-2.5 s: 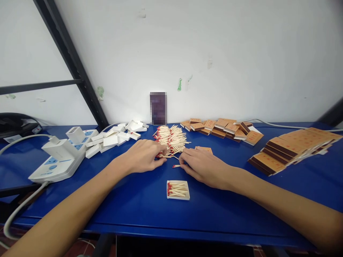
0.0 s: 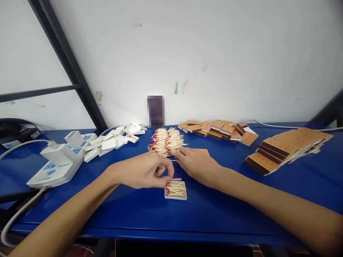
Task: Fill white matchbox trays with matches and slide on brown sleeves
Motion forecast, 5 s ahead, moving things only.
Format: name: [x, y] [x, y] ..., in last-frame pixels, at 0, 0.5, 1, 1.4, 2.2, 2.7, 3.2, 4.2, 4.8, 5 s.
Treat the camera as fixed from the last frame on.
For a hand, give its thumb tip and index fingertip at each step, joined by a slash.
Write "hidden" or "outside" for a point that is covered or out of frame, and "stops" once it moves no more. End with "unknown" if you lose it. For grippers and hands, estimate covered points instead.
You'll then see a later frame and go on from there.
red-tipped match: [174, 161] [172, 174] hidden hidden hidden hidden hidden hidden hidden hidden
red-tipped match: hidden hidden hidden hidden hidden [161, 160] [177, 184] hidden hidden hidden
left hand: [167, 182]/[167, 183] [158, 161]/[157, 161] [158, 161]/[158, 163] [164, 168]/[164, 167] [167, 182]/[166, 182] [156, 159]/[155, 161] [170, 182]/[169, 182] [164, 169]/[165, 168] [157, 157]/[157, 158] [158, 156]/[156, 158]
right hand: [179, 161]/[178, 161] [182, 174]/[182, 180] [184, 165]/[184, 170] [185, 159]/[185, 162] [184, 163]/[181, 165] [184, 165]/[181, 167] [184, 164]/[182, 166] [184, 165]/[184, 168] stops

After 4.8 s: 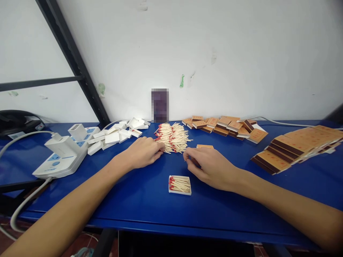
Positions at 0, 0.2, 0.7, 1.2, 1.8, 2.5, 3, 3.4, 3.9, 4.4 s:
red-tipped match: hidden [167, 153] [179, 167] hidden hidden hidden hidden hidden hidden hidden
left hand: [161, 152]/[160, 152] [161, 151]/[159, 153] [175, 170]/[173, 170] [165, 161]/[161, 162] [173, 167]/[170, 165] [170, 159]/[167, 158] [163, 157]/[164, 157] [168, 156]/[166, 158] [184, 158]/[181, 162] [181, 197]/[175, 175]
right hand: [189, 161]/[188, 164] [189, 162]/[188, 165] [184, 167]/[186, 171] [184, 178]/[189, 182] [187, 173]/[188, 178] [186, 171]/[188, 177] [185, 172]/[190, 176] [184, 167]/[185, 168] [184, 163]/[186, 167] [185, 181]/[187, 185]

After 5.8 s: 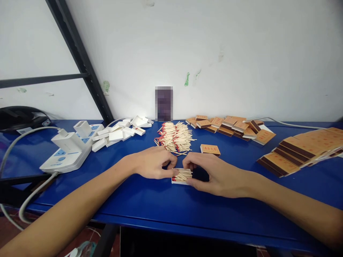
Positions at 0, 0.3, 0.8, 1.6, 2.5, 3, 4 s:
left hand: [180, 173]/[166, 171] [180, 174]/[166, 172] [181, 183]/[174, 168] [180, 184]/[177, 170] [163, 152]/[163, 150] [161, 153]/[162, 154] [175, 159]/[172, 161]
right hand: [188, 181]/[189, 175] [188, 168]/[190, 173] [185, 167]/[185, 171] [184, 169]/[184, 170] [191, 153]/[189, 154] [188, 154]/[188, 157] [185, 157]/[185, 160]

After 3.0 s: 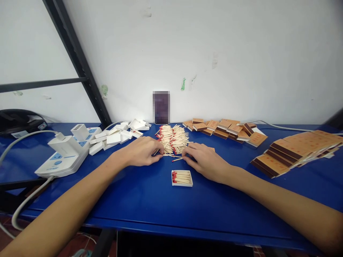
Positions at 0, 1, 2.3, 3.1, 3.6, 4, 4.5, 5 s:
red-tipped match: [177, 160] [177, 161] [193, 226] hidden hidden hidden hidden hidden
left hand: [159, 156]/[159, 157] [172, 161]/[169, 164] [171, 162]/[169, 163] [168, 159]/[167, 161] [175, 165]/[172, 167] [177, 159]/[174, 158] [176, 158]/[172, 161] [165, 157]/[163, 158]
right hand: [185, 157]/[185, 160] [182, 160]/[182, 162] [194, 221]/[196, 229] [186, 184]/[180, 172] [187, 164]/[188, 168] [189, 165]/[193, 168] [188, 164]/[188, 168] [188, 163]/[189, 166]

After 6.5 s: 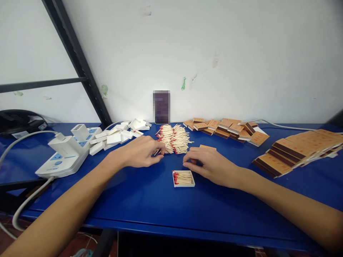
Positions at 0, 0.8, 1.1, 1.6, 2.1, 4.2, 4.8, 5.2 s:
white matchbox tray: [183, 178] [183, 178] [183, 178] [183, 180] [182, 178] [190, 175] [180, 175] [178, 176]
brown matchbox sleeve: [208, 148] [208, 148] [208, 148] [208, 148] [208, 148] [207, 152] [200, 176] [190, 177]
red-tipped match: hidden hidden hidden [157, 152] [168, 161] hidden hidden hidden
left hand: [162, 158]/[162, 158] [162, 149]/[161, 152] [157, 151]/[152, 152] [150, 151]/[148, 153] [167, 158]/[159, 161] [192, 204]/[195, 181] [182, 185]/[173, 174] [186, 194]/[180, 173]
right hand: [184, 164]/[186, 167] [186, 163]/[189, 167] [189, 175]/[191, 178] [187, 187]/[178, 179] [184, 185]/[178, 176] [209, 159]/[204, 155] [201, 184]/[196, 174] [190, 186]/[184, 175]

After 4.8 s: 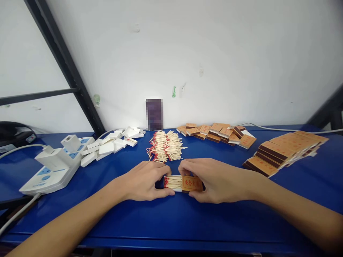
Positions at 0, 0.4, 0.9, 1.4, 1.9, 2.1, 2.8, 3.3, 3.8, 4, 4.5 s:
brown matchbox sleeve: [192, 184] [183, 186] [180, 187] [271, 163] [263, 162] [272, 149] stops
white matchbox tray: hidden hidden hidden hidden hidden hidden [129, 143] [164, 189] [166, 191] [168, 190] [170, 191]
brown matchbox sleeve: hidden hidden hidden hidden hidden [204, 130] [192, 131] [201, 160] stops
left hand: [175, 194]/[167, 183] [179, 203]/[173, 181] [172, 195]/[174, 172] [168, 182]/[165, 182] [163, 174]/[160, 176] [140, 144]/[140, 141] [130, 145]/[130, 144] [161, 198]/[167, 191] [163, 204]/[160, 186] [169, 208]/[159, 188] [148, 165]/[150, 165]
right hand: [194, 192]/[189, 182] [184, 194]/[178, 184] [180, 192]/[178, 192] [268, 165]/[268, 164] [254, 164]/[255, 160] [218, 158]/[217, 157] [196, 134]/[187, 131] [199, 160]/[194, 151] [176, 192]/[172, 185] [176, 197]/[170, 185] [177, 199]/[172, 189]

